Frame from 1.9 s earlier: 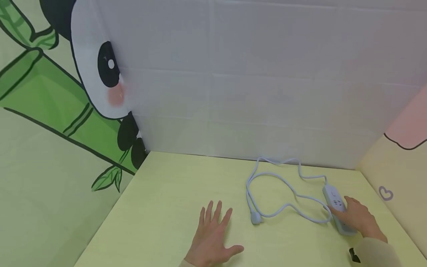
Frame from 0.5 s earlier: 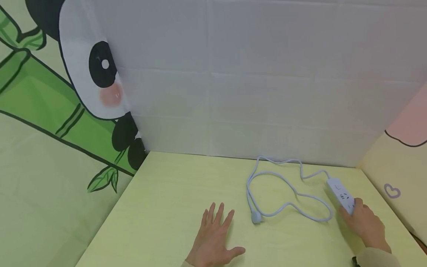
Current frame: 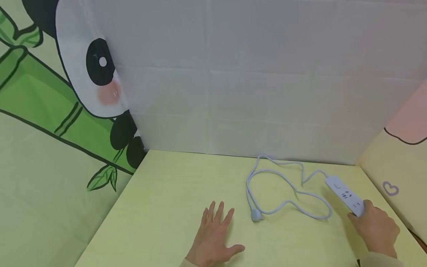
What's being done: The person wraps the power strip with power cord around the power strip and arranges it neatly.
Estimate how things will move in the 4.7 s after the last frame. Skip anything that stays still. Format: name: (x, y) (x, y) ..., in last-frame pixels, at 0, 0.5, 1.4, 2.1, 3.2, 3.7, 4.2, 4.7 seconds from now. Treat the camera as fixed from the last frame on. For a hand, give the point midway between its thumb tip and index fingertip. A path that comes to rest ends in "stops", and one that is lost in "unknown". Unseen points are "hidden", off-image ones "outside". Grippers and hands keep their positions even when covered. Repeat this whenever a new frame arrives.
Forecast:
white power strip with cord: (346, 197) (330, 178) (299, 171) (273, 194) (282, 185) (278, 188) (266, 198) (262, 203)
left hand: (232, 226) (231, 215) (219, 183) (221, 175) (222, 181) stops
right hand: (350, 210) (336, 195) (303, 186) (281, 207) (289, 199) (288, 200) (280, 207) (276, 210)

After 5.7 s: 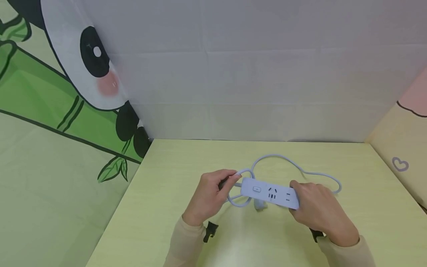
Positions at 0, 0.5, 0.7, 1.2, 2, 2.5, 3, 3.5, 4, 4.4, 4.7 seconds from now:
white power strip with cord: (270, 193) (272, 188) (274, 184) (278, 177) (284, 171) (292, 167) (304, 163) (311, 161) (318, 159) (313, 164) (303, 175)
left hand: (234, 179) (244, 185) (248, 187) (255, 190) (253, 194) (254, 196) (254, 194) (252, 192) (249, 193) (239, 187) (237, 186)
right hand: (288, 200) (290, 197) (290, 195) (294, 191) (295, 187) (300, 184) (308, 183) (310, 181) (313, 180) (308, 182) (303, 191)

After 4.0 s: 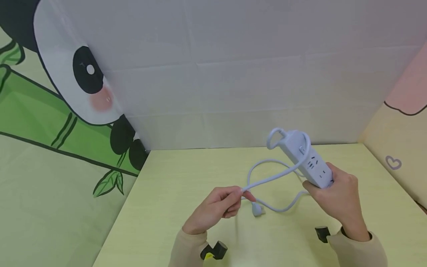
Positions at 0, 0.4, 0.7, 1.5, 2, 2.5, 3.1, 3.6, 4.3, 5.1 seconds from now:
white power strip with cord: (307, 159) (303, 164) (294, 175) (270, 204) (269, 209) (268, 211) (267, 205) (266, 201) (266, 194) (270, 178)
left hand: (242, 196) (232, 191) (230, 190) (225, 188) (224, 188) (228, 189) (236, 190) (242, 196) (246, 199) (248, 199)
right hand: (304, 179) (300, 182) (295, 191) (282, 213) (286, 218) (284, 219) (286, 214) (286, 210) (286, 203) (287, 188)

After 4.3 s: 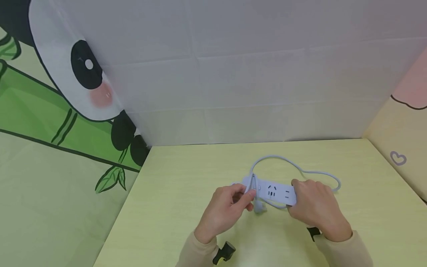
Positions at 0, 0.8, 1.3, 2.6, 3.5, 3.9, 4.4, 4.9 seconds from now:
white power strip with cord: (270, 191) (273, 175) (290, 163) (294, 164) (294, 166) (296, 168) (298, 171) (292, 184)
right hand: (290, 200) (290, 185) (302, 179) (301, 182) (296, 183) (297, 186) (297, 188) (296, 200)

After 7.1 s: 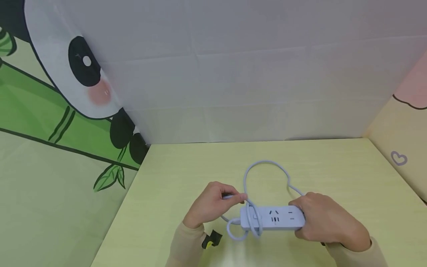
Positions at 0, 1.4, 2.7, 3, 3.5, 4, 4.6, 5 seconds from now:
white power strip with cord: (272, 218) (269, 190) (283, 169) (287, 166) (290, 163) (300, 160) (300, 163) (297, 168)
left hand: (239, 199) (244, 182) (252, 183) (254, 184) (252, 183) (256, 191) (248, 195) (240, 197)
right hand: (289, 227) (292, 201) (295, 185) (299, 183) (299, 180) (304, 180) (295, 180) (290, 187)

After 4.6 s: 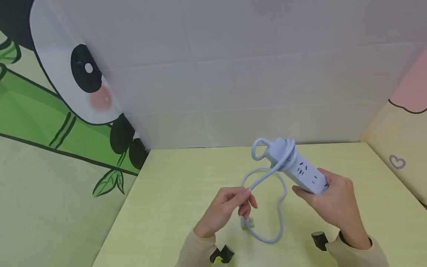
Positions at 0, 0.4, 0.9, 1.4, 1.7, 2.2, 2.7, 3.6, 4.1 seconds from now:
white power strip with cord: (298, 168) (295, 173) (290, 186) (289, 193) (287, 202) (278, 214) (272, 222) (262, 218) (259, 213)
left hand: (246, 200) (238, 202) (235, 200) (233, 202) (233, 204) (232, 203) (230, 208) (230, 201) (235, 193)
right hand: (293, 185) (289, 192) (281, 200) (285, 208) (285, 215) (283, 227) (287, 232) (284, 224) (283, 220)

